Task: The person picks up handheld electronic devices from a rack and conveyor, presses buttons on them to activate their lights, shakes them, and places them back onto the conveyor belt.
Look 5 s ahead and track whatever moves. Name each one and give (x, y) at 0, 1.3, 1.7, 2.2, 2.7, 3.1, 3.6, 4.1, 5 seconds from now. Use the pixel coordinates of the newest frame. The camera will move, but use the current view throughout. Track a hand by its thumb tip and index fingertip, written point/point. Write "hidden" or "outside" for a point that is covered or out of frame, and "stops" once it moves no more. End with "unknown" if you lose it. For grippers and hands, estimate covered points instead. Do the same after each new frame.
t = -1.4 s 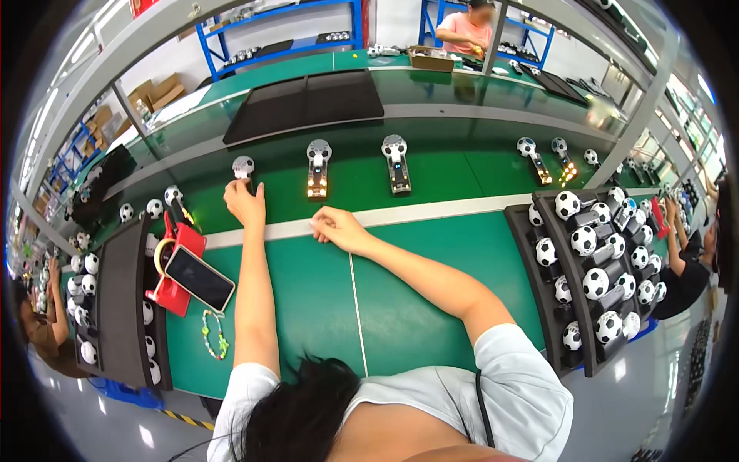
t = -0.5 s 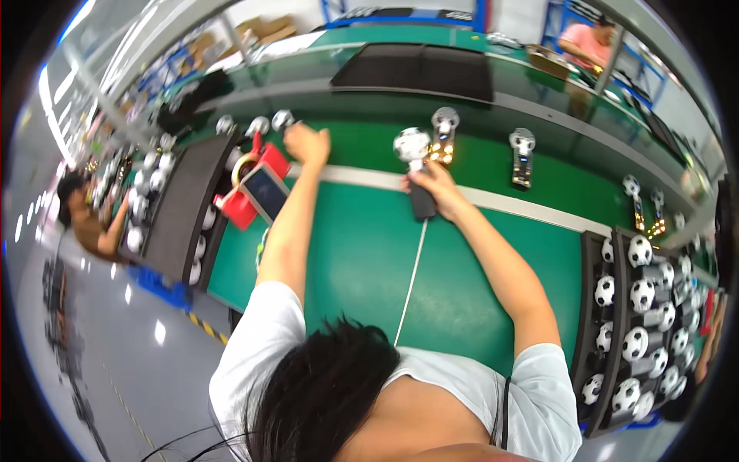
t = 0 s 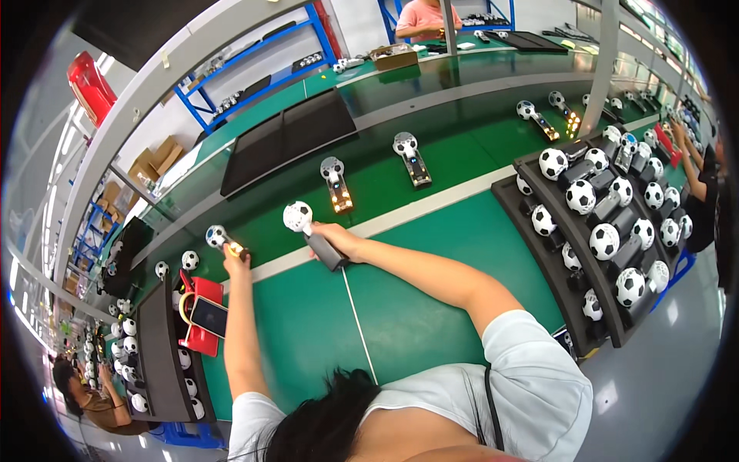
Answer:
soccer-ball handheld fan: (316, 236) (297, 288) (294, 287) (294, 288) (296, 290) (296, 289) (295, 289) (293, 291) (640, 132)
soccer-ball handheld fan: (227, 244) (281, 291) (280, 293) (273, 298) (271, 300) (267, 304) (263, 306) (260, 307) (110, 349)
left hand: (227, 242)/(235, 243) (320, 289)/(304, 257) (319, 290)/(303, 257) (318, 290)/(304, 257) (318, 290)/(302, 257) (317, 290)/(301, 257) (317, 291)/(301, 258) (316, 292)/(301, 260) (97, 380)/(107, 363)
right hand: (313, 232)/(309, 240) (342, 283)/(327, 256) (337, 281)/(324, 252) (338, 281)/(324, 252) (339, 283)/(326, 256) (339, 284)/(326, 255) (339, 285)/(325, 256) (337, 287)/(324, 257) (649, 184)/(561, 124)

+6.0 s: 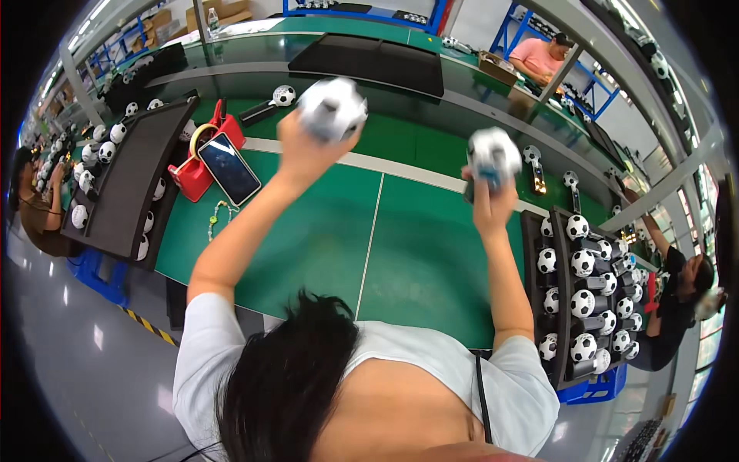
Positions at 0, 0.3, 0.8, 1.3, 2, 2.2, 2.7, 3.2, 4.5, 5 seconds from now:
soccer-ball handheld fan: (490, 165) (458, 137) (465, 148) stops
soccer-ball handheld fan: (327, 118) (411, 125) (519, 170) stops
soccer-ball handheld fan: (266, 115) (266, 115) (347, 118) (361, 121) (365, 144) (371, 157) (368, 160) stops
soccer-ball handheld fan: (268, 105) (268, 105) (282, 104) (301, 98) (339, 150) (344, 158) (343, 158) (343, 159) hidden (343, 165)
left hand: (354, 138)/(341, 116) (406, 129)/(390, 111) (296, 112)/(292, 98) (303, 119)/(289, 108) (348, 163)/(349, 154) (347, 175)/(345, 160) (348, 186)/(347, 163) (348, 186)/(349, 161) unknown
right hand: (472, 173)/(477, 164) (439, 126)/(442, 133) (347, 134)/(361, 120) (340, 126)/(354, 125) (375, 154)/(366, 151) (373, 170)/(369, 159) (370, 187)/(365, 166) stops

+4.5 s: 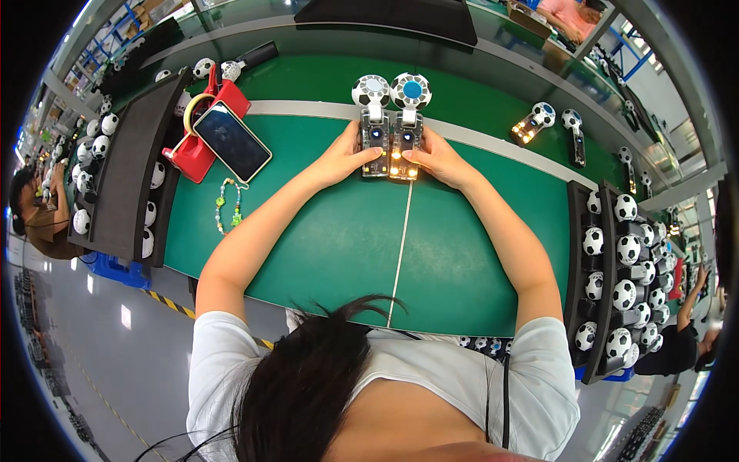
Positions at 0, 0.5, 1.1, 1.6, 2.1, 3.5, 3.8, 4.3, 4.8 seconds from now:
soccer-ball handheld fan: (408, 127) (407, 127) (409, 127) (440, 170) (503, 276) (467, 96) (474, 90) stops
soccer-ball handheld fan: hidden (374, 126) (376, 125) (362, 148) (295, 223) (412, 86) (429, 88) (457, 90) (457, 90)
soccer-ball handheld fan: (249, 60) (249, 60) (249, 60) (249, 60) (249, 60) (249, 60) (295, 41) (327, 58) (331, 76)
soccer-ball handheld fan: (202, 70) (202, 70) (202, 70) (202, 70) (202, 70) (202, 70) (202, 70) (254, 60) (255, 37)
right hand: (404, 151)/(398, 128) (403, 151)/(398, 126) (404, 162)/(400, 124) (445, 156)/(426, 149) (554, 257)/(566, 222) (463, 102)/(474, 87) (410, 72)/(410, 52) (396, 75)/(381, 54) (400, 102)/(406, 80)

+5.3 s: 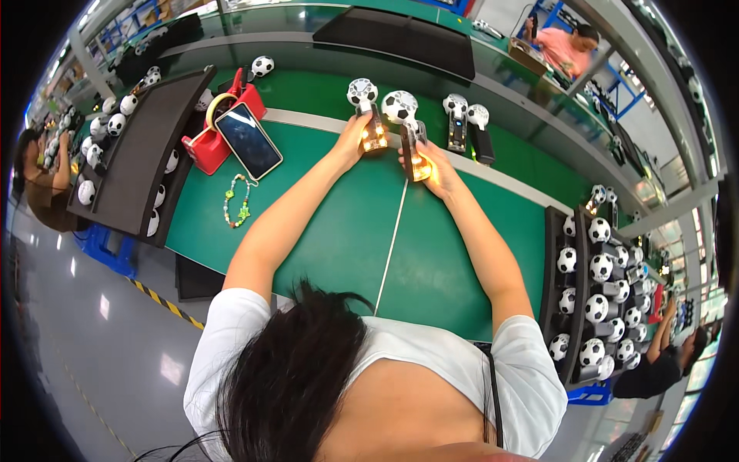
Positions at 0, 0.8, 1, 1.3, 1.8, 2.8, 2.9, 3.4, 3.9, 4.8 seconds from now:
soccer-ball handheld fan: (408, 135) (419, 149) (416, 148) (415, 149) (415, 149) (417, 152) (415, 152) (415, 153) (415, 155) (679, 240)
soccer-ball handheld fan: (367, 114) (388, 139) (386, 138) (384, 140) (386, 141) (385, 146) (383, 146) (383, 145) (383, 147) (96, 132)
left hand: (369, 112)/(377, 117) (385, 165)/(384, 140) (384, 164)/(383, 138) (385, 164)/(386, 141) (384, 165)/(385, 141) (380, 171)/(384, 141) (380, 170)/(384, 142) (381, 169)/(384, 141) (381, 176)/(386, 142) (73, 140)/(115, 109)
right hand: (418, 141)/(406, 142) (410, 177)/(403, 145) (408, 178)/(402, 148) (407, 176)/(404, 144) (404, 177)/(402, 146) (405, 177)/(403, 145) (404, 177)/(403, 145) (404, 178)/(402, 146) (403, 183)/(403, 146) (689, 264)/(676, 207)

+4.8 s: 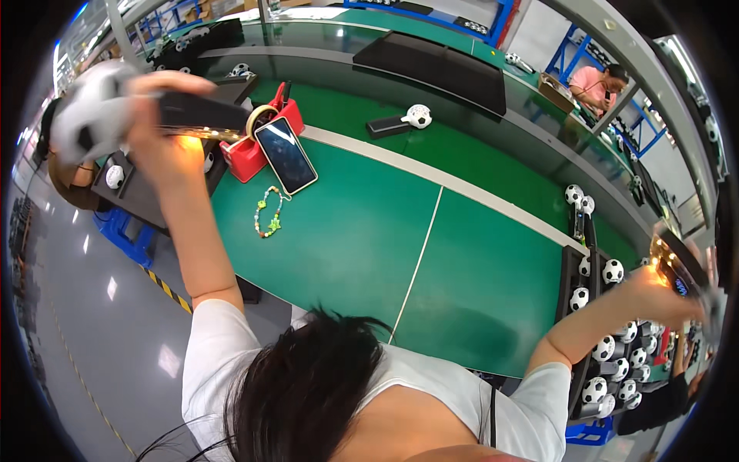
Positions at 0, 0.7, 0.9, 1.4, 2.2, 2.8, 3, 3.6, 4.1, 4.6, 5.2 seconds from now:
soccer-ball handheld fan: (686, 277) (671, 333) (594, 339) (541, 350) (611, 290) (531, 231) (459, 246) (413, 218) stops
soccer-ball handheld fan: (150, 113) (181, 151) (354, 141) (372, 113) (417, 128) stops
left hand: (126, 115)/(170, 96) (247, 126)/(256, 135) (350, 127)/(343, 117) (394, 115)/(389, 104) (288, 145)/(284, 140) (232, 143)/(233, 142) (230, 146)/(229, 146) (226, 139)/(224, 140) (221, 147)/(223, 147) (215, 156)/(222, 148) (228, 166)/(226, 163)
right hand: (693, 299)/(685, 245) (605, 297)/(609, 271) (639, 303)/(642, 284) (645, 383)/(665, 353) (578, 259)/(581, 250) (484, 231)/(491, 218) (455, 241)/(466, 224) (409, 239)/(405, 208) (407, 241)/(403, 210) (406, 240)/(400, 210) (410, 238)/(406, 208)

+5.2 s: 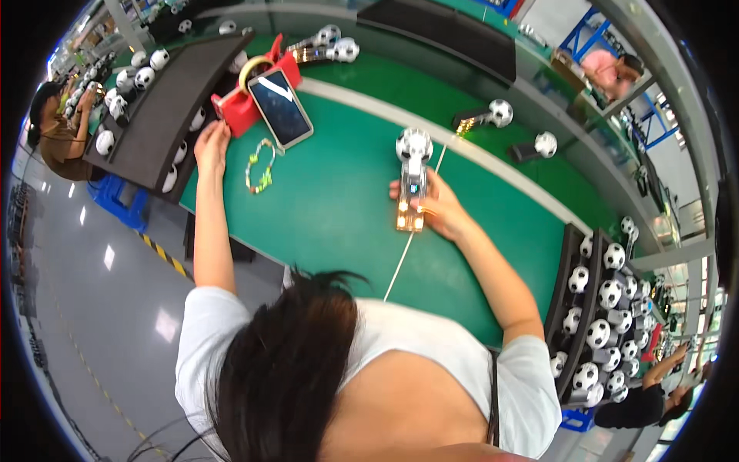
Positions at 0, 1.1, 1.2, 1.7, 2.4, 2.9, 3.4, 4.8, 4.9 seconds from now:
soccer-ball handheld fan: (412, 179) (413, 197) (413, 198) (436, 209) (478, 223) (500, 230) stops
soccer-ball handheld fan: (533, 148) (533, 148) (533, 148) (533, 148) (580, 179) (571, 174) (554, 167) (550, 158) (518, 144)
left hand: (221, 125)/(219, 122) (382, 152)/(380, 145) (380, 159)/(378, 151) (392, 169)/(408, 170) (438, 167)/(437, 169) (415, 113)/(414, 110) (399, 93)/(391, 75) (487, 123)/(498, 120) (470, 125)/(474, 119)
right hand: (411, 201)/(408, 170) (402, 234)/(401, 191) (402, 237)/(399, 195) (403, 241)/(394, 200) (569, 178)/(574, 183) (561, 174)/(556, 163) (541, 176)/(542, 164) (544, 154)/(538, 146) (511, 143)/(502, 134)

